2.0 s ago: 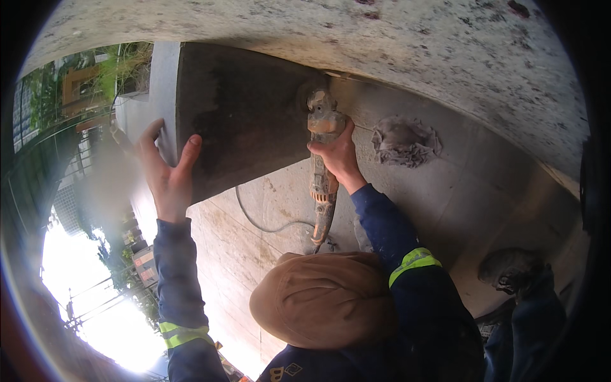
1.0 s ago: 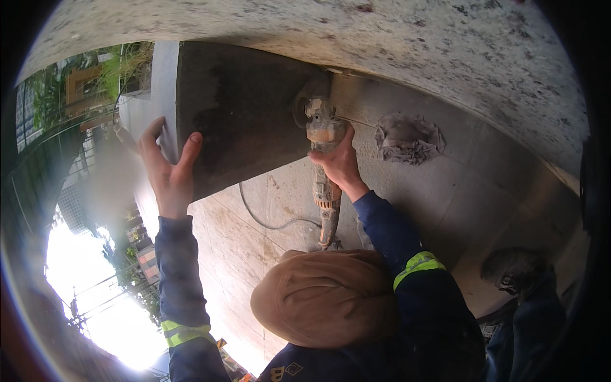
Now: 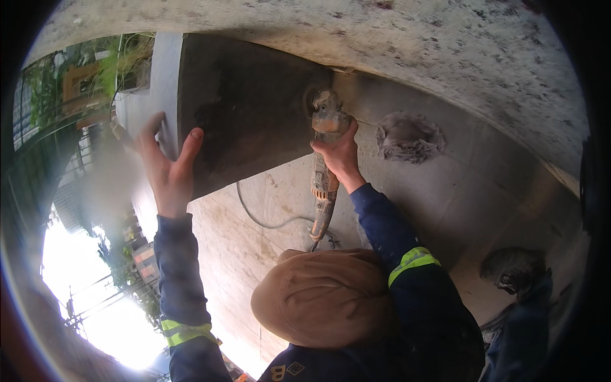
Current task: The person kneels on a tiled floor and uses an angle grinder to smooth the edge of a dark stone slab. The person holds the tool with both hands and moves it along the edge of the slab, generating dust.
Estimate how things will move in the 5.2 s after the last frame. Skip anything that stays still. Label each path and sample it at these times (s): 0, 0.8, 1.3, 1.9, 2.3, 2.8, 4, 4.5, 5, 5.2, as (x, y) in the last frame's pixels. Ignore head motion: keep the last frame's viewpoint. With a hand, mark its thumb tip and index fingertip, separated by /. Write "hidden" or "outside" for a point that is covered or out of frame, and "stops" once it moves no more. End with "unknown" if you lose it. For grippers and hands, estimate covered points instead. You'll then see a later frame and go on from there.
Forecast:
dusty orange angle grinder: (327, 158) (322, 161) (324, 162) (330, 172) (326, 165) (325, 157) (326, 170) (322, 169) (325, 169) (340, 175)
right hand: (315, 143)/(347, 119) (311, 146)/(348, 124) (312, 147)/(349, 123) (316, 158)/(349, 135) (313, 150)/(348, 126) (314, 142)/(352, 118) (313, 159)/(349, 133) (311, 160)/(346, 132) (313, 161)/(344, 135) (331, 160)/(358, 138)

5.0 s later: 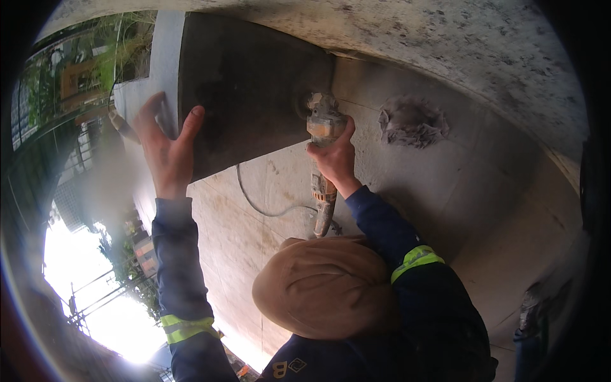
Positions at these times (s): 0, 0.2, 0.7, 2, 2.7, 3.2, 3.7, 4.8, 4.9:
dusty orange angle grinder: (325, 154) (340, 160) (343, 172) (321, 181) (323, 181) (314, 187) (314, 189) (323, 180) (317, 188)
left hand: (196, 108)/(158, 95) (177, 107)/(144, 94) (187, 107)/(150, 94) (183, 107)/(149, 96) stops
right hand: (312, 145)/(345, 118) (331, 144)/(359, 122) (336, 159)/(348, 139) (312, 168)/(334, 147) (312, 170)/(333, 151) (304, 178)/(330, 154) (304, 182)/(330, 155) (312, 166)/(338, 146) (307, 177)/(333, 153)

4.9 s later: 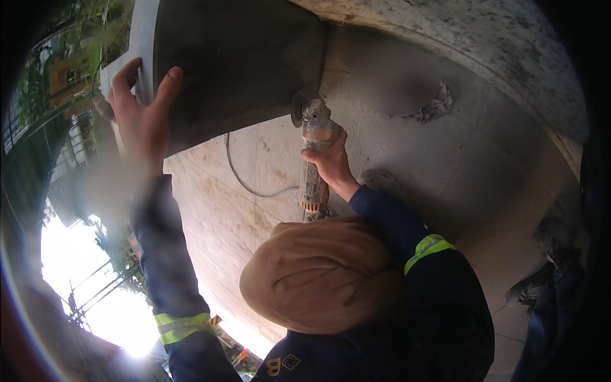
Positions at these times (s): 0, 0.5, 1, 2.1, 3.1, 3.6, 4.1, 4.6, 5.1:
dusty orange angle grinder: (316, 161) (328, 161) (315, 159) (313, 161) (317, 149) (315, 145) stops
left hand: (175, 69)/(136, 64) (274, 182)/(255, 173) (325, 202)/(308, 193) (325, 205)/(309, 194) (324, 195)/(301, 186) (325, 192)/(296, 183) (330, 195)/(303, 183) (272, 189)/(252, 176) (178, 81)/(139, 59)
right hand: (306, 149)/(332, 125) (318, 150)/(344, 129) (305, 151)/(332, 131) (302, 154)/(331, 131) (306, 137)/(335, 119) (306, 133)/(332, 116) (311, 135)/(336, 118) (311, 132)/(336, 115) (308, 131)/(337, 111)

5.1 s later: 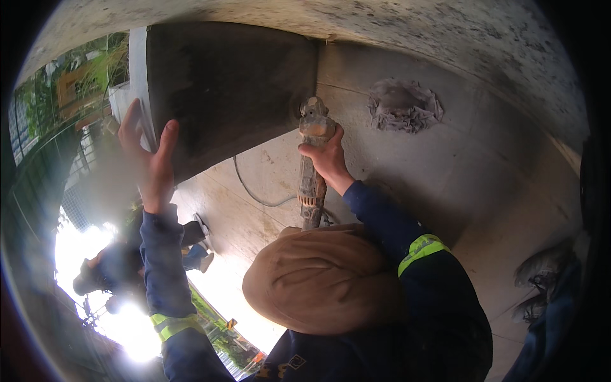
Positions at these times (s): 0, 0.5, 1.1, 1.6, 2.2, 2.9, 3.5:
dusty orange angle grinder: (313, 159) (310, 166) (303, 185) (297, 188) (314, 162) (313, 165) (303, 187)
right hand: (302, 148)/(331, 126) (297, 156)/(326, 133) (291, 180)/(318, 151) (285, 184)/(314, 148) (301, 151)/(329, 125) (301, 154)/(329, 128) (292, 182)/(316, 149)

